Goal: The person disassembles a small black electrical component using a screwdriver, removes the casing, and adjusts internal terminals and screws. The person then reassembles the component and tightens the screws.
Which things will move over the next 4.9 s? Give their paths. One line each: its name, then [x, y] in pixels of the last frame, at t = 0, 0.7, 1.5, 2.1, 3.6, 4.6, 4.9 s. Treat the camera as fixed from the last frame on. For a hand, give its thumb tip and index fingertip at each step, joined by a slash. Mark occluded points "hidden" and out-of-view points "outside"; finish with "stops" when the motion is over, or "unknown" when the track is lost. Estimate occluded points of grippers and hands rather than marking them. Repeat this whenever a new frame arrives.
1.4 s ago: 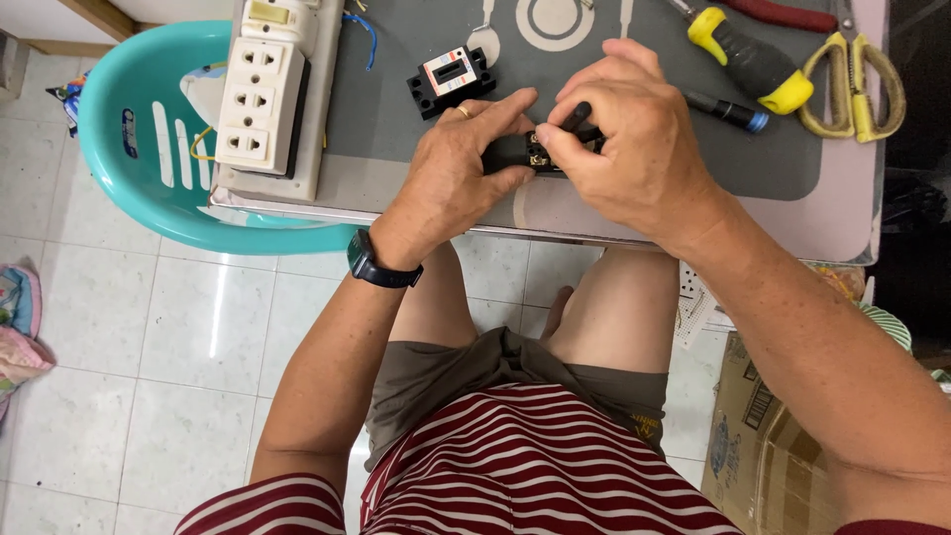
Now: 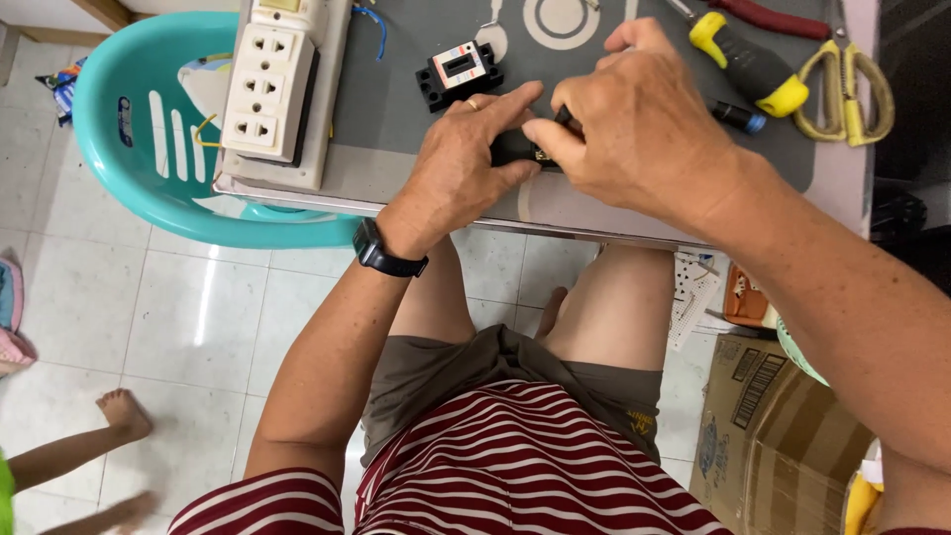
small black screwdriver: [563, 116] [589, 87] [593, 89] [571, 95] [704, 91] [710, 115] [698, 108]
open black electrical component with brass terminals: [550, 146] [566, 144] [565, 146] [560, 143] [576, 140] [580, 136] [583, 135]
left hand: [531, 170]/[536, 87] [530, 169]/[537, 87] [529, 172]/[538, 88] [531, 172]/[536, 85] [535, 167]/[548, 89] [542, 159]/[557, 113] [549, 159]/[560, 113]
right hand: [535, 109]/[594, 138] [572, 98]/[599, 107] [571, 97]/[604, 115] [536, 97]/[607, 109] [703, 95]/[707, 86] [697, 112]/[697, 111] [685, 107]/[690, 107]

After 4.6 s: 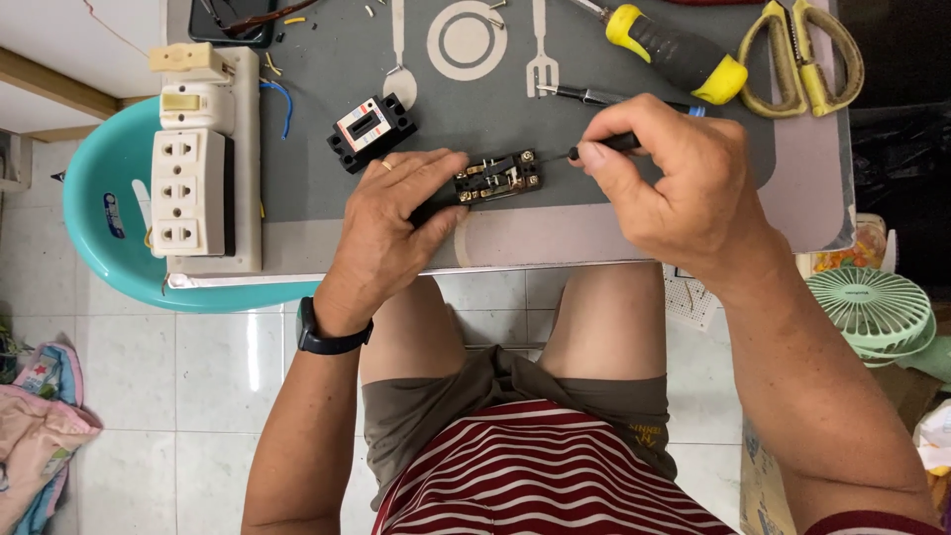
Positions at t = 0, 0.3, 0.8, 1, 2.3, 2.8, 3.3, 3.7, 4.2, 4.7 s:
small black screwdriver: [606, 146] [597, 136] [582, 129] [554, 116] hidden [530, 134] [578, 122] [573, 131] [576, 153] [541, 159]
right hand: [591, 145]/[593, 143] [583, 138]/[589, 137] [564, 133]/[576, 132] [540, 119]/[562, 115] [526, 107]/[576, 112] [517, 96]/[564, 100] [550, 120]/[547, 106] [547, 139]/[541, 117] [572, 171]/[615, 145] [533, 183]/[582, 137]

